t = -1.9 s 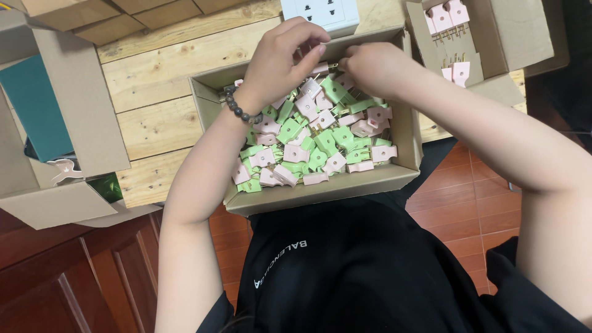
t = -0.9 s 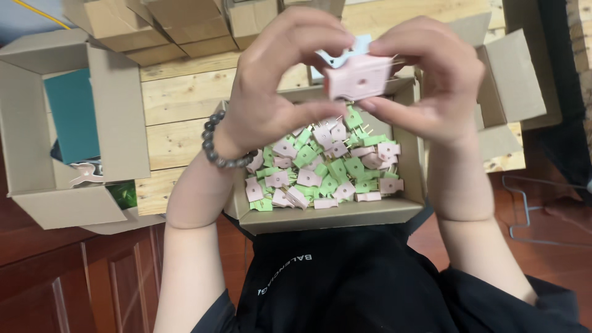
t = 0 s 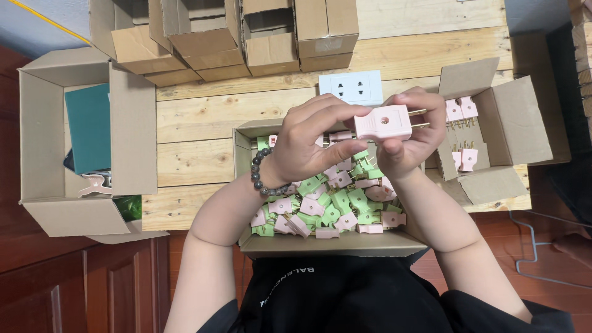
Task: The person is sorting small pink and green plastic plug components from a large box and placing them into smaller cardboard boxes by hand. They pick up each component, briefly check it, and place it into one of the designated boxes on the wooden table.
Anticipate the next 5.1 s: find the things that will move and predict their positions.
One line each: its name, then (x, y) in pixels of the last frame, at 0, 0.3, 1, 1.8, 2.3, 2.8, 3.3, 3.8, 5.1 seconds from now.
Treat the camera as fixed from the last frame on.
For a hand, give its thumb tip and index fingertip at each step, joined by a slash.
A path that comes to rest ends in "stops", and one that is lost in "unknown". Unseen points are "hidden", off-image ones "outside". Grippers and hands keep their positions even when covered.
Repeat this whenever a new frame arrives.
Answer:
pink two-pin plug: (383, 123) (372, 120) (370, 122) (376, 124) (369, 121) (369, 130) (360, 131) (365, 132) (333, 87)
left hand: (365, 145)/(370, 107) (362, 126)/(370, 89) (364, 136)/(372, 91) (368, 141)/(377, 105) (367, 141)/(372, 99) (366, 153)/(371, 111) (365, 151)/(360, 110) (363, 157)/(353, 105) (343, 110)/(337, 68)
right hand: (392, 142)/(408, 100) (366, 138)/(396, 104) (357, 140)/(387, 114) (368, 141)/(401, 110) (362, 140)/(389, 106) (363, 156)/(390, 116) (372, 146)/(378, 104) (382, 150)/(378, 118) (356, 107)/(344, 87)

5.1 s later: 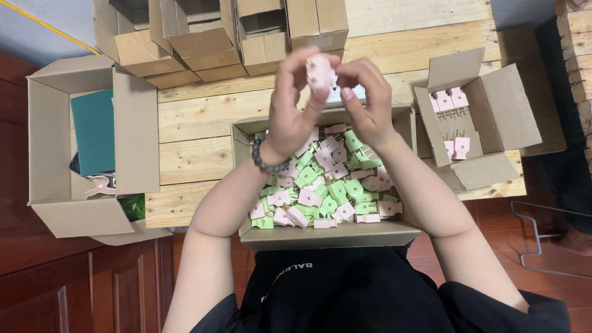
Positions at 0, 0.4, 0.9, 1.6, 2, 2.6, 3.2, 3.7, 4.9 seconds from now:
pink two-pin plug: (320, 73) (289, 39) (337, 70) (337, 71) (337, 71) (350, 52) (356, 58) (361, 62) (348, 84)
left hand: (329, 94)/(323, 55) (291, 46)/(294, 27) (346, 73)/(341, 64) (338, 67)/(342, 76) (339, 88)/(333, 76) (347, 68)/(350, 50) (345, 72)/(362, 64) (356, 72)/(364, 60) (360, 92)/(352, 69)
right hand: (343, 93)/(333, 76) (321, 129)/(325, 81) (325, 129)/(351, 111) (335, 128)/(349, 110) (334, 125)/(342, 108) (332, 121)/(348, 110) (333, 120)/(350, 113) (331, 119)/(347, 107) (358, 94)/(359, 63)

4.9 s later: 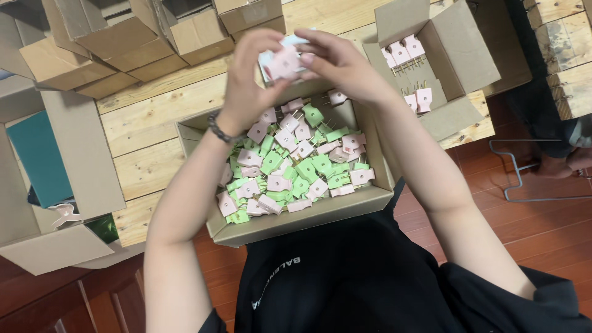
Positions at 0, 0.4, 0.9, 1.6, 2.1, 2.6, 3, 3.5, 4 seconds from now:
pink two-pin plug: (283, 64) (336, 82) (440, 89) (438, 92) (433, 95) (433, 92) (430, 95) (411, 110) (411, 110)
pink two-pin plug: (353, 142) (353, 142) (353, 142) (353, 142) (353, 142) (353, 142) (353, 142) (343, 151) (313, 115)
left hand: (301, 69)/(286, 45) (335, 118)/(333, 99) (320, 100)/(322, 81) (314, 97)/(316, 95) (312, 99)/(314, 98) (308, 90)/(310, 91) (300, 84)/(304, 87) (286, 75)/(288, 74) (278, 81)/(286, 78)
right hand: (299, 71)/(295, 36) (347, 88)/(346, 65) (440, 82)/(441, 72) (447, 78)/(436, 73) (439, 89)/(443, 88) (448, 89)/(438, 99) (443, 88)/(445, 93) (349, 157)/(330, 149) (321, 133)/(306, 115)

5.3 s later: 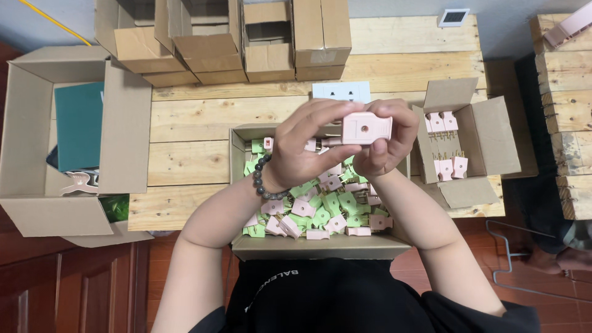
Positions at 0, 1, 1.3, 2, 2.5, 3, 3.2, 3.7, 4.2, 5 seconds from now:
pink two-pin plug: (366, 128) (366, 126) (373, 125) (371, 128) (368, 129) (356, 132) (357, 122) (359, 120) (358, 116) (355, 115)
left hand: (361, 150)/(353, 111) (350, 140)/(355, 101) (353, 142)/(356, 101) (354, 137)/(360, 105) (360, 152)/(358, 108) (356, 144)/(356, 112) (356, 136)/(359, 104) (354, 132)/(361, 97) (349, 124)/(357, 91) (345, 303)/(329, 211)
right hand: (378, 145)/(382, 114) (372, 148)/(385, 117) (384, 145)/(387, 113) (371, 148)/(386, 118) (384, 152)/(377, 119) (362, 139)/(361, 98) (365, 145)/(371, 106) (356, 141)/(378, 107) (353, 135)/(372, 97) (358, 131)/(370, 98)

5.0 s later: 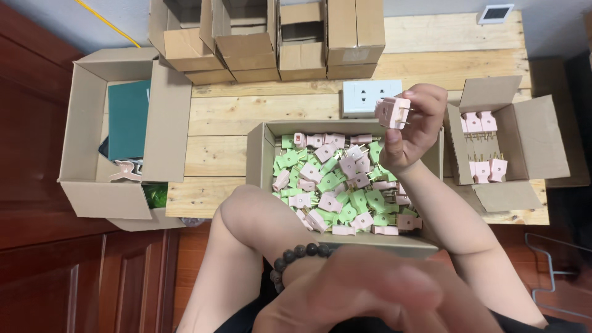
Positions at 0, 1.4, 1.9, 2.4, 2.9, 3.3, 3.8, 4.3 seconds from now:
pink two-pin plug: (393, 112) (433, 108) (421, 115) (419, 112) (419, 114) (415, 112) stops
left hand: (382, 292)/(371, 200) (404, 114)/(413, 85) (402, 118)/(405, 91) (406, 120)/(408, 98) (403, 124)/(405, 98) (405, 111)/(417, 87) (410, 119)/(416, 89) (403, 117)/(408, 89)
right hand: (395, 128)/(409, 96) (436, 137)/(454, 101) (426, 141)/(438, 104) (430, 135)/(438, 101) (430, 134)/(435, 102) (412, 133)/(437, 102) (398, 126)/(431, 102) (423, 131)/(437, 95)

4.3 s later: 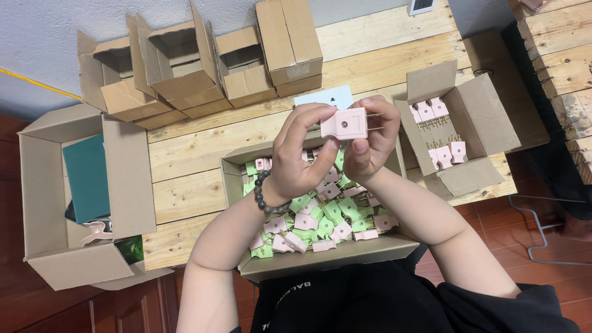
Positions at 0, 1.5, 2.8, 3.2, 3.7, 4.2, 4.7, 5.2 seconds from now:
pink two-pin plug: (345, 124) (341, 124) (331, 144) (337, 126) (332, 127) (338, 122) (352, 118) (332, 100)
left hand: (335, 137)/(332, 110) (333, 140)/(324, 107) (348, 157)/(322, 131) (334, 140)/(330, 119) (323, 139)/(319, 120) (333, 128)/(336, 95) (344, 131)/(346, 102) (336, 118)/(330, 85)
right hand: (360, 144)/(367, 105) (358, 137)/(367, 106) (357, 146)/(333, 139) (350, 131)/(357, 112) (346, 133)/(349, 103) (322, 134)/(354, 113) (339, 129)/(370, 103) (349, 95)/(344, 84)

